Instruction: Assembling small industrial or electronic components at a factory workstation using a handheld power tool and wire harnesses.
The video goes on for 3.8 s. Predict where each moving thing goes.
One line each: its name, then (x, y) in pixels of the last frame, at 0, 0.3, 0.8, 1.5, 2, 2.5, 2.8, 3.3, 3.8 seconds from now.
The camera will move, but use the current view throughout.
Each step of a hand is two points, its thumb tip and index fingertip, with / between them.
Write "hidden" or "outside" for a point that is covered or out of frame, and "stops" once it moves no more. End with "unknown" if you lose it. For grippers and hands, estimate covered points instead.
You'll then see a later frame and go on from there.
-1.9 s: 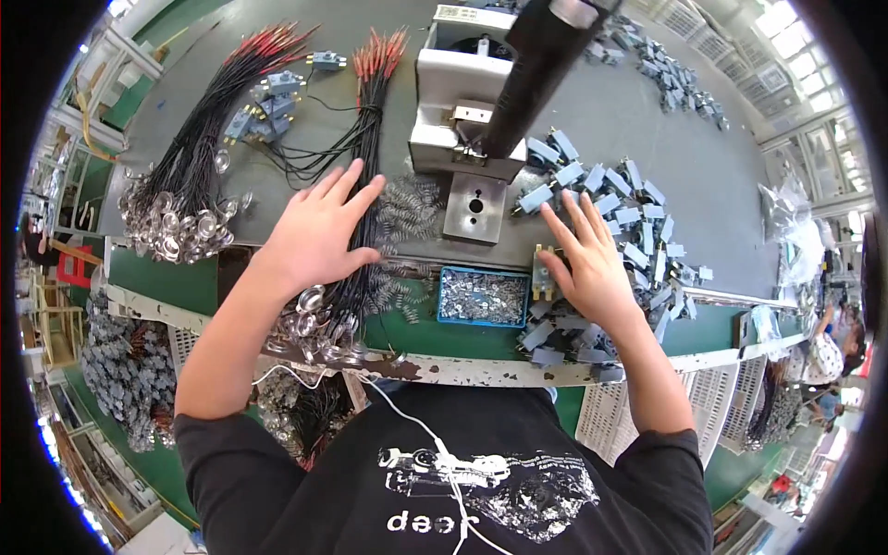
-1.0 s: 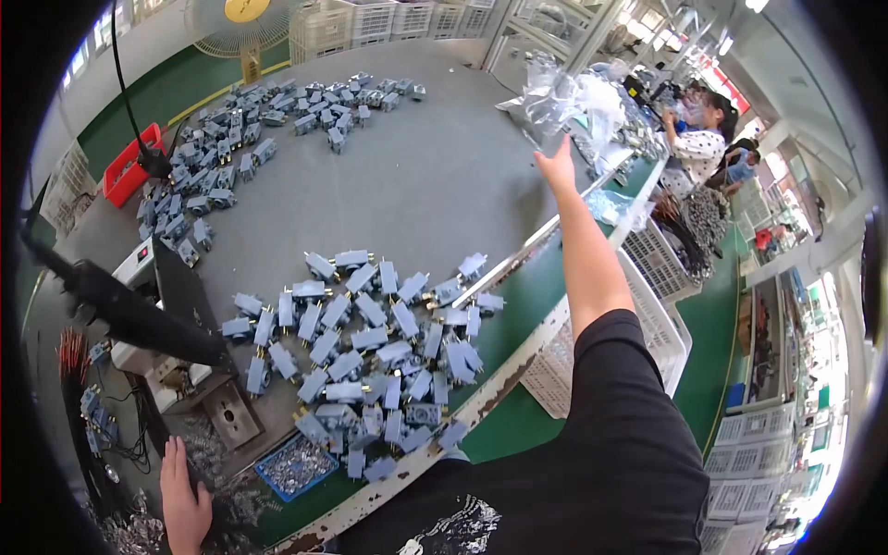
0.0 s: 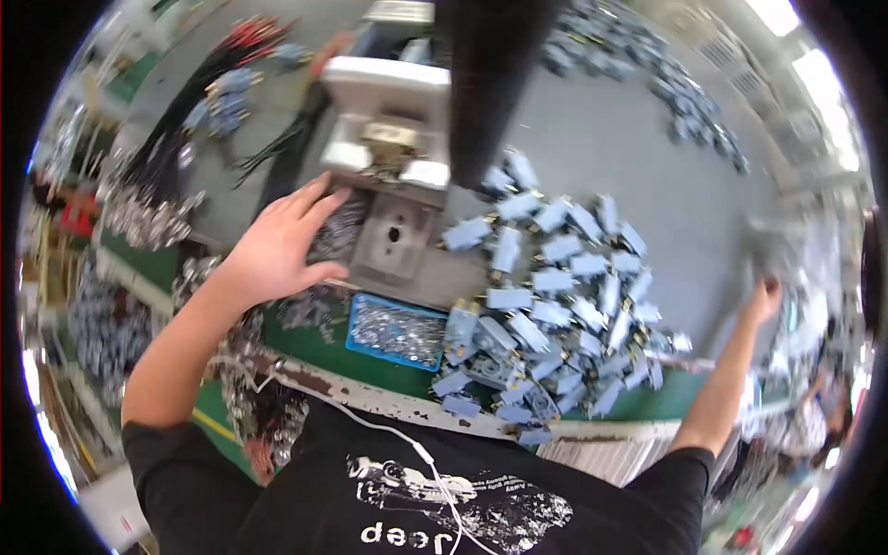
clear plastic bag: (791, 261) (763, 203) (618, 212) (607, 215) (640, 221) (650, 208) (641, 201) (651, 205) (640, 213)
large clump of metal springs: (337, 233) (337, 233) (341, 238) (314, 263) (644, 210) (616, 206) (610, 214) (650, 216) (651, 234)
left hand: (337, 273)/(340, 190) (333, 270)/(349, 207) (333, 255)/(343, 226) (327, 258)/(318, 228) (652, 221)/(628, 221) (622, 225)/(593, 194) (607, 222)/(588, 188) (640, 216)/(652, 206) (638, 209)/(637, 193)
right hand: (761, 273)/(766, 272) (712, 249)/(719, 244) (682, 256)/(682, 242) (636, 227)/(639, 205) (676, 207)/(670, 181) (612, 277)/(628, 253) (612, 289)/(609, 269) (633, 272)/(626, 255) (628, 355)/(651, 341)

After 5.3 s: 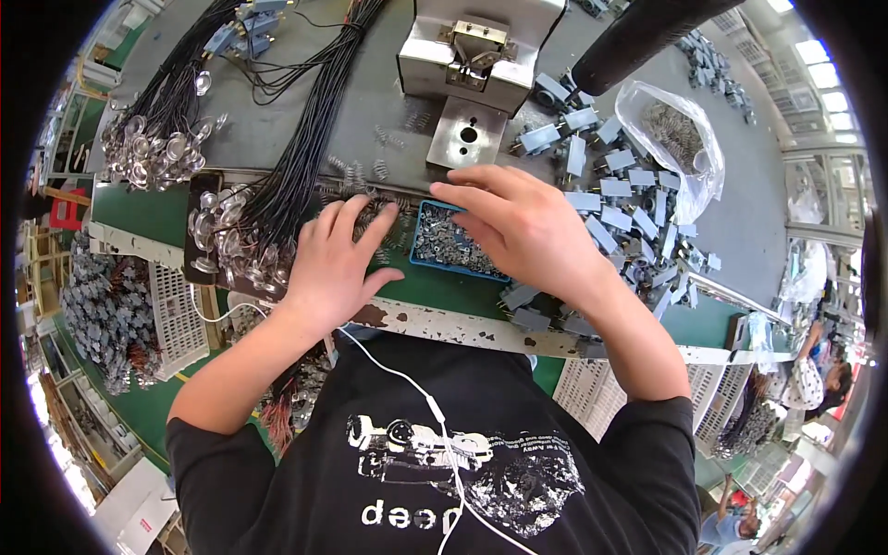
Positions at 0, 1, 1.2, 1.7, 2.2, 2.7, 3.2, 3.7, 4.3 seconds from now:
clear plastic bag: (674, 142) (674, 142) (652, 140) (668, 149) (679, 172) (688, 168) (673, 140) stops
small bunch of metal springs: (372, 222) (376, 225) (367, 218) (674, 125) (693, 132) hidden hidden hidden hidden
bundle of black wires with red tips and metal caps: (305, 146) (305, 146) (305, 146) (305, 146) (305, 146) (305, 146) (320, 107) (280, 118) (257, 150)
left hand: (388, 274)/(385, 208) (389, 243)/(392, 226) (381, 240)/(385, 227) (674, 135)/(663, 138) (691, 142)/(681, 116) (671, 182)/(682, 161) (290, 199)/(294, 132) (292, 215)/(296, 163) (339, 234)/(328, 189)
right hand: (472, 216)/(446, 184) (717, 123)/(722, 94) (694, 126)/(710, 101) (717, 128)/(710, 112) (723, 131)/(718, 117) (716, 135)/(713, 117) (456, 185)/(431, 146) (366, 184)/(363, 136) (367, 228)/(338, 201)

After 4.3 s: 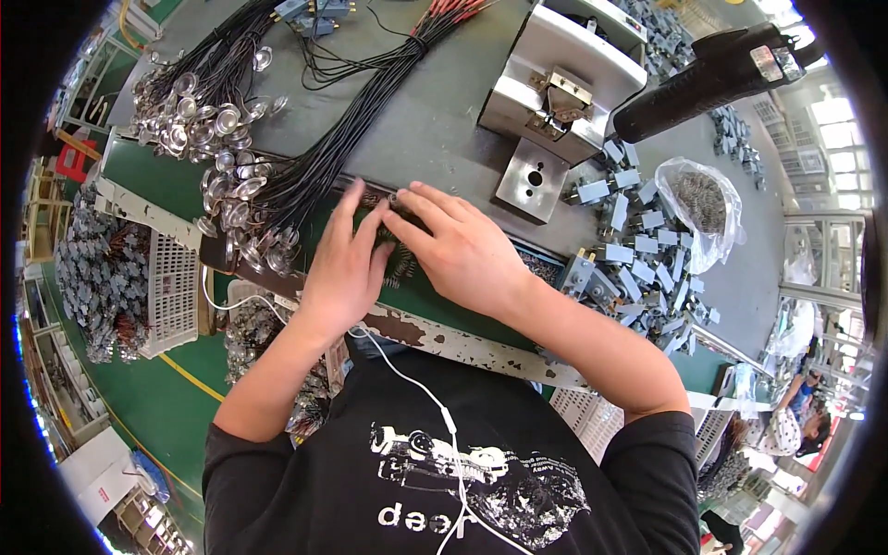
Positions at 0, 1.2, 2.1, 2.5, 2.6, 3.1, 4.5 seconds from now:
handful of metal springs: (394, 250) (407, 241) (430, 254) (439, 255) (442, 254) (413, 255) (435, 263)
left hand: (383, 248)/(382, 202) (406, 271)/(403, 215) (432, 274)/(432, 216) (437, 269)/(436, 227) (436, 270)/(437, 230) (392, 294)/(378, 245) (437, 280)/(443, 226)
right hand: (419, 249)/(395, 217) (454, 279)/(446, 238) (468, 266)/(449, 233) (474, 259)/(453, 229) (474, 256)/(454, 227) (469, 251)/(452, 228) (469, 268)/(447, 244)

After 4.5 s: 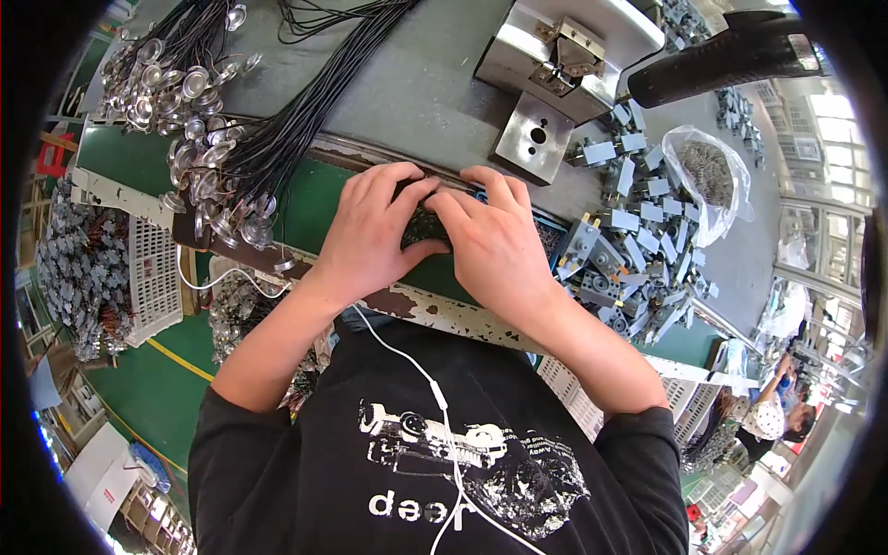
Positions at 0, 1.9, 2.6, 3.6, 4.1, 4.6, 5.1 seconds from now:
clear plastic bag: (706, 178) (706, 178) (689, 167) (709, 198) (707, 185) (706, 180) (706, 171)
handful of metal springs: (423, 225) (400, 205) (675, 124) (722, 182) hidden hidden hidden
left hand: (425, 243)/(432, 184) (415, 200)/(413, 191) (704, 141)/(689, 128) (719, 187)/(715, 177) (722, 192)/(715, 182) (726, 153)/(730, 149) (685, 132)/(670, 122)
right hand: (461, 230)/(437, 204) (544, 211)/(532, 195) (726, 181)/(740, 165) (756, 191)/(755, 177) (752, 188)/(753, 173) (751, 191)/(754, 175) (762, 192)/(767, 177)

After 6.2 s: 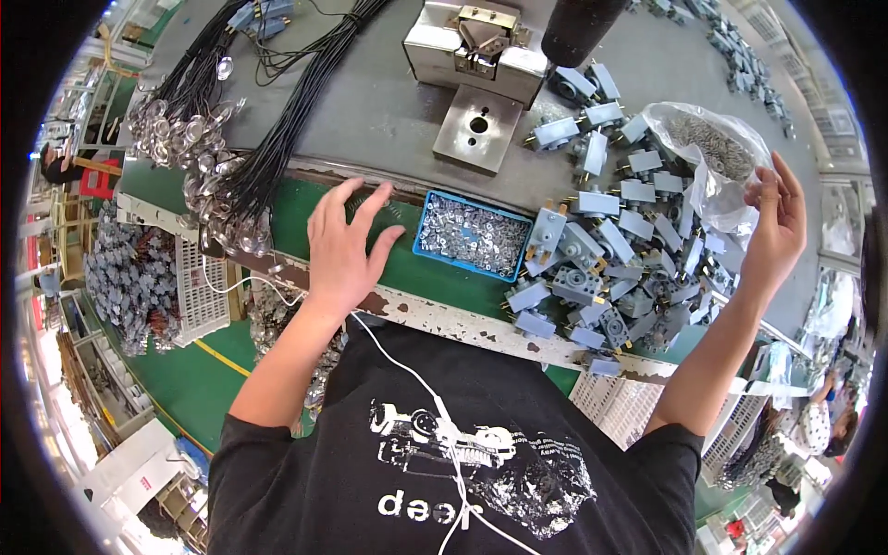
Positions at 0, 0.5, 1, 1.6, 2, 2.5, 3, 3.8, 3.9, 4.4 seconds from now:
clear plastic bag: (710, 157) (708, 155) (708, 156) (703, 153) (706, 154) (702, 153) (730, 170) (758, 186) (763, 179) (826, 214)
few metal springs: (380, 218) (391, 217) (394, 212) (380, 227) (378, 224) (324, 170) (711, 155) hidden hidden hidden
left hand: (393, 231)/(380, 182) (403, 212)/(403, 187) (403, 199)/(404, 191) (388, 226)/(386, 205) (392, 221)/(380, 211) (345, 162)/(340, 178) (717, 163)/(680, 150) (742, 144)/(753, 149) (762, 129)/(783, 139) (644, 170)/(688, 176)
right hand: (769, 174)/(770, 153) (767, 171)/(768, 149) (767, 172)/(770, 151) (765, 171)/(767, 149) (766, 171)/(766, 150) (762, 173)/(764, 151) (685, 204)/(694, 175) (712, 225)/(739, 191) (735, 213)/(755, 186) unknown

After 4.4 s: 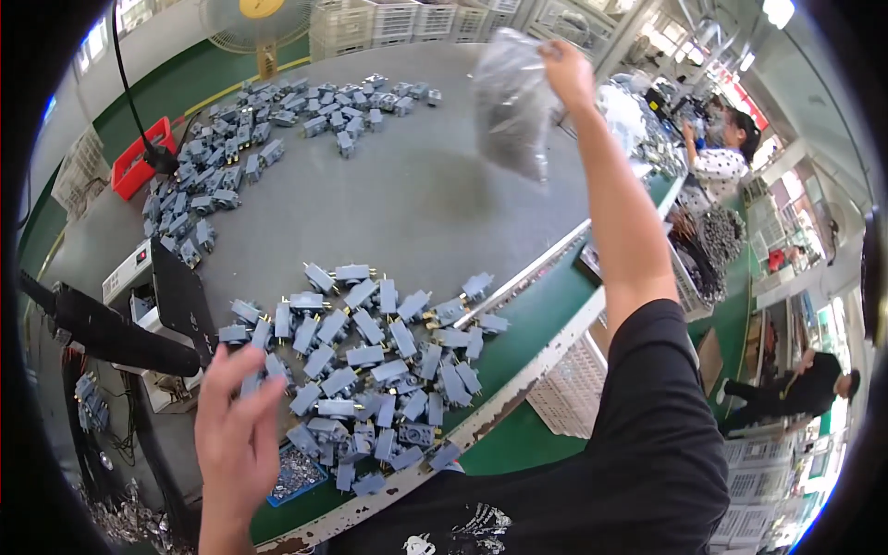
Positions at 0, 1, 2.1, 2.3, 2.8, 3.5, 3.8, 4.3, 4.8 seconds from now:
clear plastic bag: (513, 105) (582, 99) (541, 128) (530, 136) stops
bundle of black wires with red tips and metal caps: (146, 437) (146, 437) (146, 437) (159, 490) (192, 464) (193, 473) (165, 445) stops
single black wire with metal cap: hidden hidden hidden hidden (231, 483) (251, 491) (258, 486) (244, 466) (219, 437)
left hand: (264, 400)/(273, 382) (245, 487)/(250, 465) (125, 496)/(115, 488) (176, 514)/(159, 509) (214, 491)/(202, 486) (207, 504)/(192, 491) (226, 520)/(224, 514) (238, 483)/(230, 461) (213, 470)/(207, 459)
right hand: (541, 46)/(550, 43) (585, 92)/(612, 94) (440, 144)/(490, 74) (306, 318)/(263, 268) (252, 505)/(234, 484) (247, 508)/(246, 505) (252, 503)/(253, 498) (267, 460)/(249, 449) (232, 428)/(215, 395)

